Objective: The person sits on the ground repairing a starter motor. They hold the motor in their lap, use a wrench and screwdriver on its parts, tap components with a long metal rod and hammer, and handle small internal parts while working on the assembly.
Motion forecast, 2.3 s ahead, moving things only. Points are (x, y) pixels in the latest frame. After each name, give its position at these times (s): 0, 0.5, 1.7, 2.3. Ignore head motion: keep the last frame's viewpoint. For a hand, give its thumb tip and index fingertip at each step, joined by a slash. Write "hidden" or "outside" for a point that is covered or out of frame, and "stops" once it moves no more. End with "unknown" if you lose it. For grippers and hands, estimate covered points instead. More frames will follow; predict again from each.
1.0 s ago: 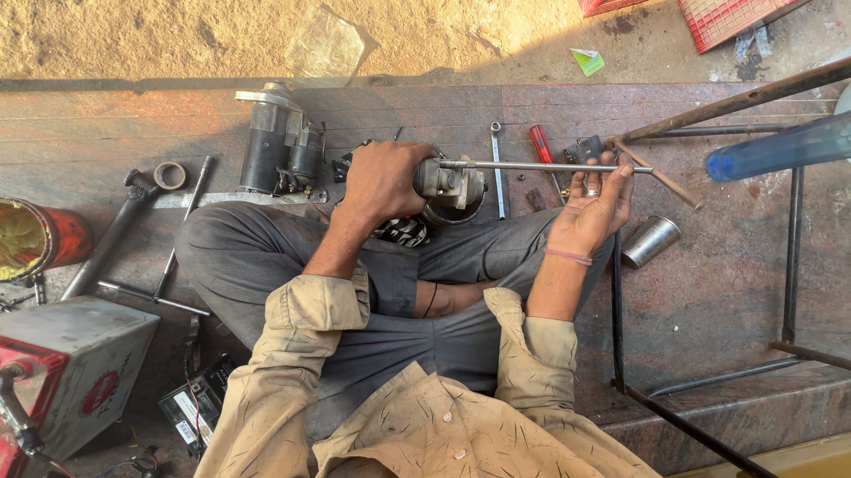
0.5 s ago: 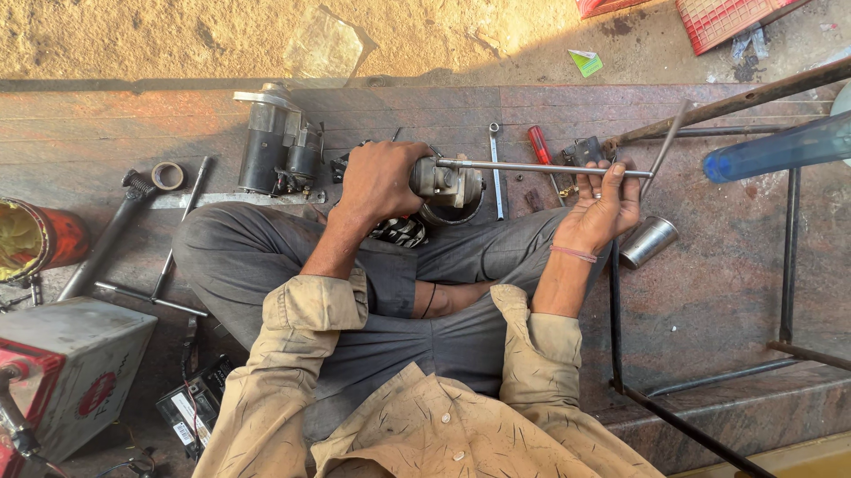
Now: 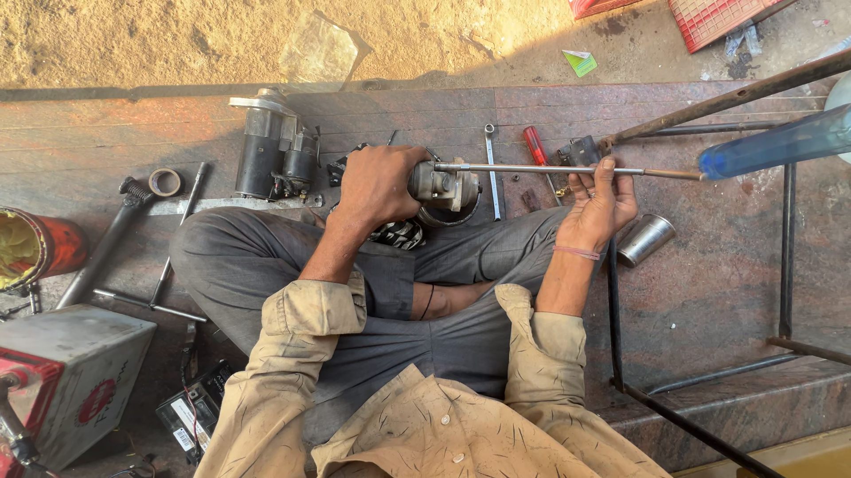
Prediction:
right hand: (607, 160)/(609, 158) (599, 155)/(607, 151) (590, 154)/(599, 141) (587, 159)/(601, 146)

